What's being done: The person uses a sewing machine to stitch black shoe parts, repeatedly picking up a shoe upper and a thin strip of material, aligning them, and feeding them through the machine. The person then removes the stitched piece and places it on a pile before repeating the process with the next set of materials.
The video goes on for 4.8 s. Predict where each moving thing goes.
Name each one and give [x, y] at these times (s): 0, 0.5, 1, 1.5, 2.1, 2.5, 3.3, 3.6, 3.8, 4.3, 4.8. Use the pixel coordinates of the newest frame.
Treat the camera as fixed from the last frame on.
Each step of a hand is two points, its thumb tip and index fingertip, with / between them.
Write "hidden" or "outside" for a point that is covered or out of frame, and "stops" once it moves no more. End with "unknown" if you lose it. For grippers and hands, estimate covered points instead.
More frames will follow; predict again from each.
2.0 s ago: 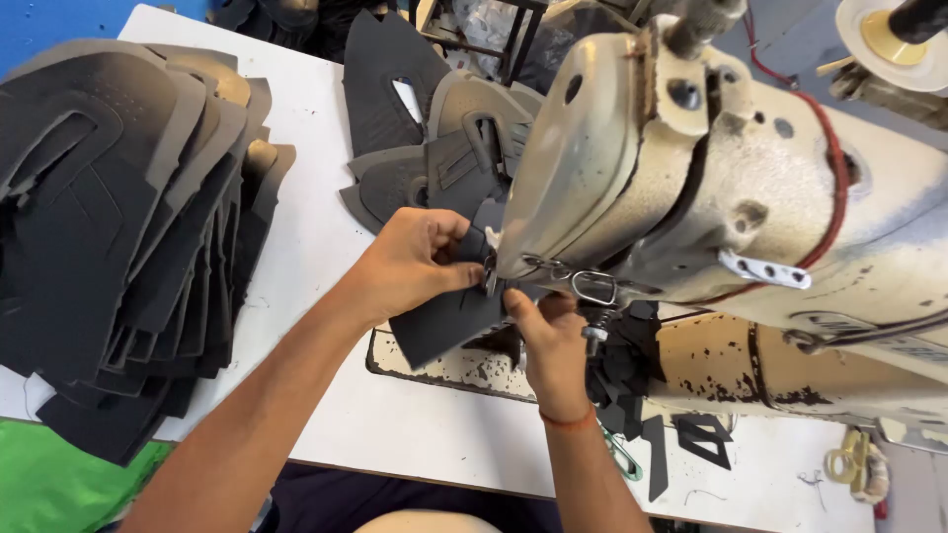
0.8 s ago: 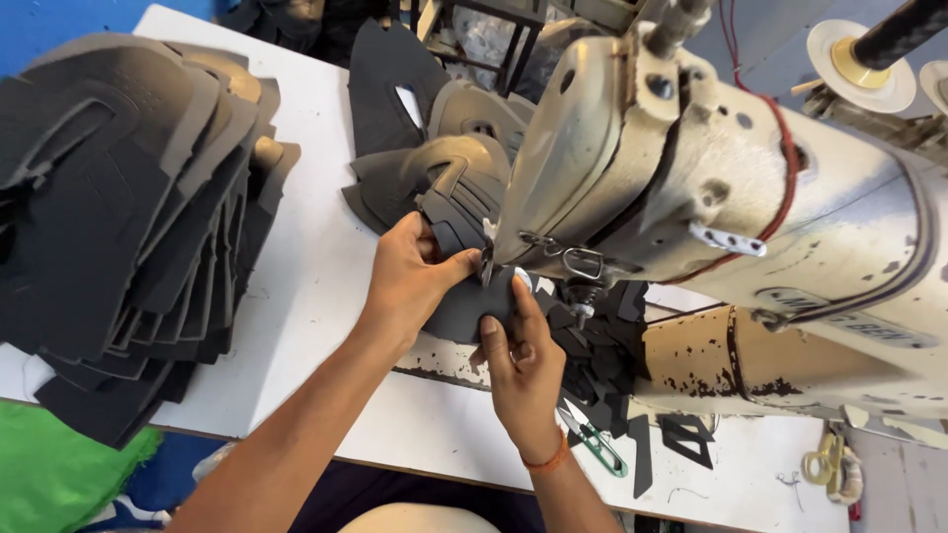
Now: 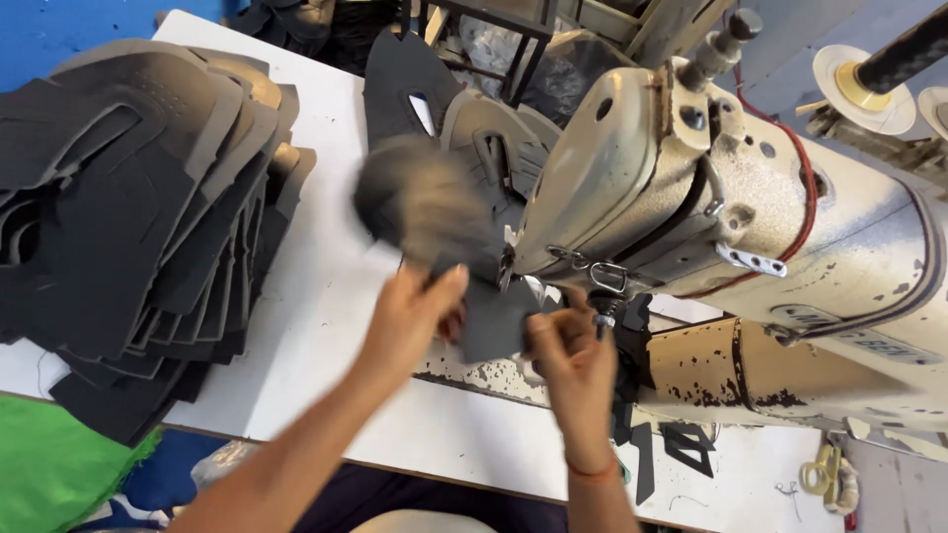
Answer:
black shoe upper: [449, 244] [458, 360] [453, 359] [455, 343] [466, 335] [463, 332] [469, 299] [468, 276] [455, 259] [443, 223] [450, 191]
left hand: [461, 276]/[464, 298] [445, 354]/[415, 304] [439, 350]/[444, 324] [458, 356]/[459, 319] [495, 294]/[488, 286] [489, 283]/[488, 269] [492, 276]/[481, 245] [503, 253]/[495, 224] [515, 244]/[528, 212] [493, 264]/[491, 283] [495, 256]/[493, 249]
right hand: [539, 321]/[560, 287] [537, 331]/[544, 300] [510, 367]/[517, 327] [509, 364]/[512, 326] [507, 351]/[519, 310] [509, 341]/[508, 317] [521, 314]/[518, 305] [518, 302]/[524, 309] [516, 297]/[521, 290] [556, 318]/[562, 308] [569, 333]/[533, 280]

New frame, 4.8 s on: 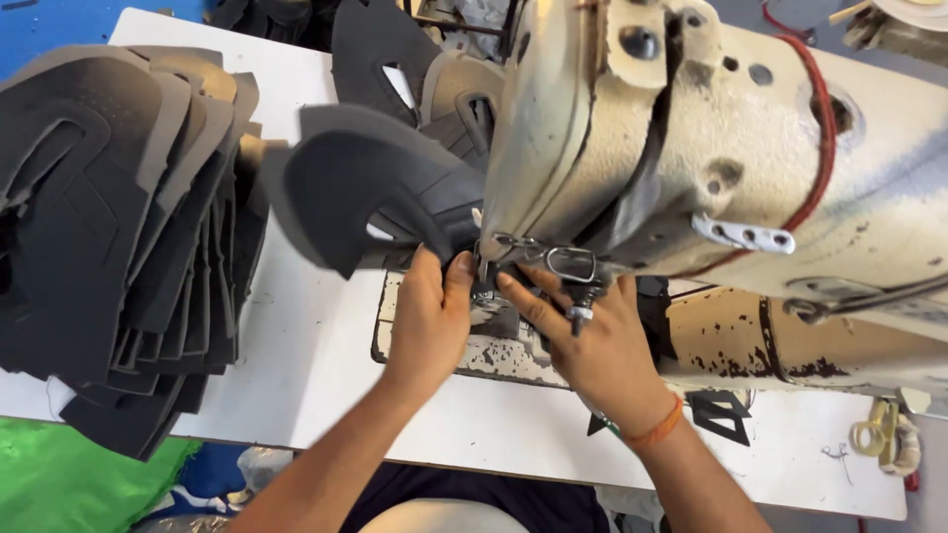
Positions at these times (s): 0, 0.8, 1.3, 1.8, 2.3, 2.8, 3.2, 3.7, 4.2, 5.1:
black shoe upper: [393, 192] [403, 192] [407, 228] [399, 219] stops
black shoe upper: [74, 192] [74, 192] [74, 192] [74, 192] [64, 187] [67, 139] [449, 409] [420, 410] [510, 457] [507, 426]
left hand: [460, 254]/[460, 245] [474, 245]/[474, 243] [392, 266]/[389, 260] [344, 212]/[345, 187] [23, 118]/outside [151, 223]/outside [387, 465]/[385, 403] [392, 478]/[392, 447] [437, 482]/[446, 466] [468, 491]/[475, 461]
right hand: [552, 329]/[501, 279] [771, 372]/[858, 387] [513, 362]/[524, 310] [519, 370]/[521, 357] [492, 414]/[495, 402] [455, 468]/[454, 457] [485, 466]/[473, 432] [569, 321]/[588, 311] [550, 340]/[554, 322] [491, 492]/[498, 470]

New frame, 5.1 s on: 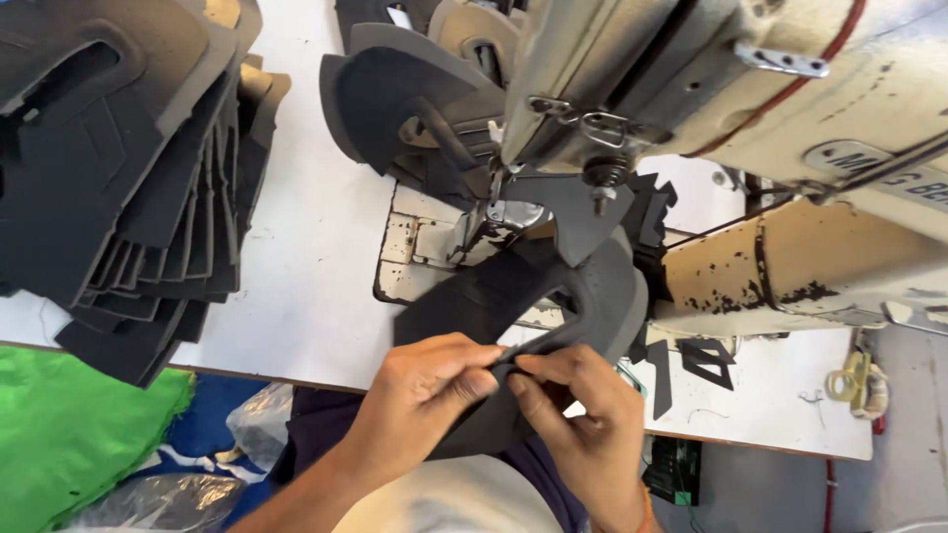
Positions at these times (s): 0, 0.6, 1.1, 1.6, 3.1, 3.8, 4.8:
black shoe upper: [415, 126] [415, 126] [415, 126] [415, 126] [415, 126] [415, 126] [483, 30]
black shoe upper: [526, 338] [548, 362] [525, 377] [556, 372] [453, 167] [453, 178] [501, 231]
thin black strip: [518, 355] [520, 368] [515, 382] [537, 381] [495, 238] stops
left hand: [495, 378]/[500, 353] [503, 381]/[504, 358] [496, 411]/[507, 382] [537, 402]/[537, 385] [498, 190]/[497, 194] [501, 195]/[501, 190] [504, 199]/[502, 180]
right hand: [514, 386]/[523, 365] [542, 391]/[547, 370] [536, 406]/[542, 385] [555, 405]/[565, 385] [528, 215]/[527, 180] [528, 225]/[529, 188] [517, 124]/[500, 99]

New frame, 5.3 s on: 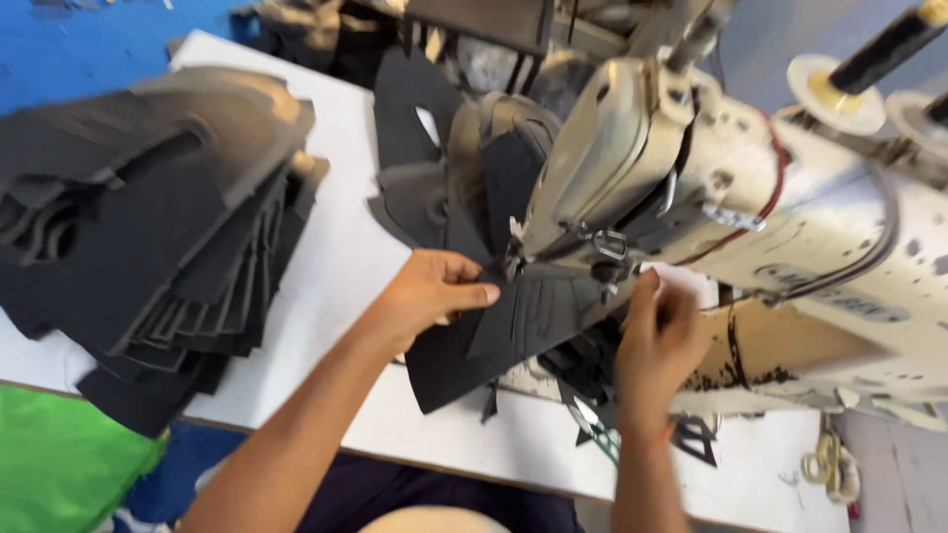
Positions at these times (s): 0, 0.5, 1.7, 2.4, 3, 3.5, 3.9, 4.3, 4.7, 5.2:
black shoe upper: [504, 289] [501, 298] [500, 282] [477, 252] [474, 249] [485, 277] [490, 265] [493, 257] [440, 316] [468, 336]
thin black strip: [493, 318] [495, 323] [501, 289] [490, 247] [493, 247] [466, 271] [473, 258] [475, 248] hidden hidden
left hand: [493, 292]/[486, 292] [500, 289]/[494, 285] [502, 297]/[493, 281] [495, 282]/[499, 267] [502, 279]/[504, 267] [489, 295]/[481, 281] [498, 273]/[490, 270] [495, 265]/[490, 267] [524, 336]/[524, 319] [491, 282]/[487, 289]
right hand: [647, 277]/[645, 277] [494, 341]/[519, 313] [518, 327]/[534, 292] [517, 299]/[527, 279] [520, 297]/[529, 274] [527, 333]/[540, 300] [514, 331]/[531, 291] [509, 325]/[529, 286] [567, 269]/[581, 261] [518, 319]/[522, 290]

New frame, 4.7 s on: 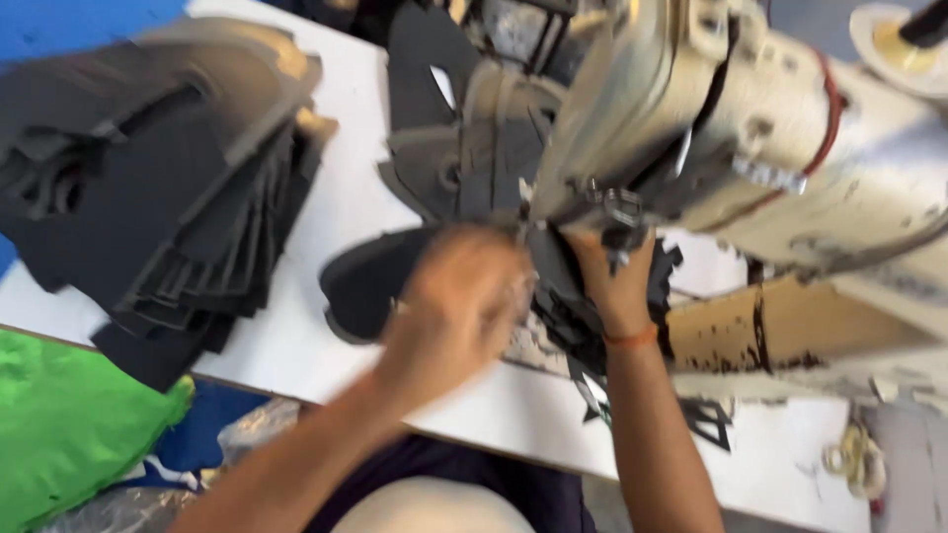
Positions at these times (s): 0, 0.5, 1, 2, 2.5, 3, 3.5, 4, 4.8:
black shoe upper: [437, 274] [467, 285] [473, 285] [470, 278] [462, 255] [454, 239] [428, 224] [464, 177] [449, 138]
left hand: [518, 287]/[518, 268] [490, 238]/[487, 246] [496, 236]/[480, 236] [497, 242]/[475, 231] [496, 223]/[492, 216] [507, 199]/[508, 191] [522, 285]/[494, 274] [494, 228]/[483, 244] [504, 201]/[499, 201]
right hand: [572, 227]/[588, 220] [516, 276]/[522, 246] [522, 277]/[526, 250] [536, 285]/[544, 265] [515, 275]/[511, 263] [517, 261]/[518, 251] [516, 268]/[519, 255] [502, 312]/[519, 269] [624, 312]/[630, 276]

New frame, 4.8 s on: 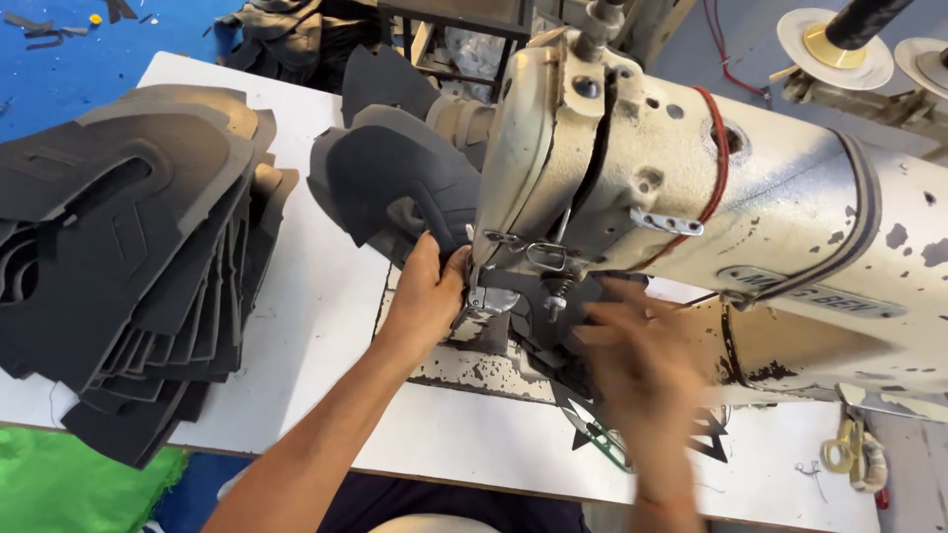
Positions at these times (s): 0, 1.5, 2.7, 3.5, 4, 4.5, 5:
black shoe upper: [403, 192] [405, 221] stops
black shoe upper: [116, 215] [116, 215] [378, 383] [534, 415] [511, 432] [512, 469] [517, 461]
thin black strip: hidden hidden hidden [487, 496] [485, 476] [503, 454] [502, 468]
left hand: [469, 244]/[465, 244] [265, 223]/[258, 209] [361, 470]/[357, 450] [469, 453]/[478, 427] [468, 467]/[491, 446] [478, 476]/[492, 434] [487, 500]/[498, 453]
right hand: [597, 351]/[598, 316] [459, 440]/[462, 433] [582, 369]/[574, 347] outside/[477, 525] [476, 507]/[482, 481] [504, 522]/[514, 460] [512, 504]/[516, 462]

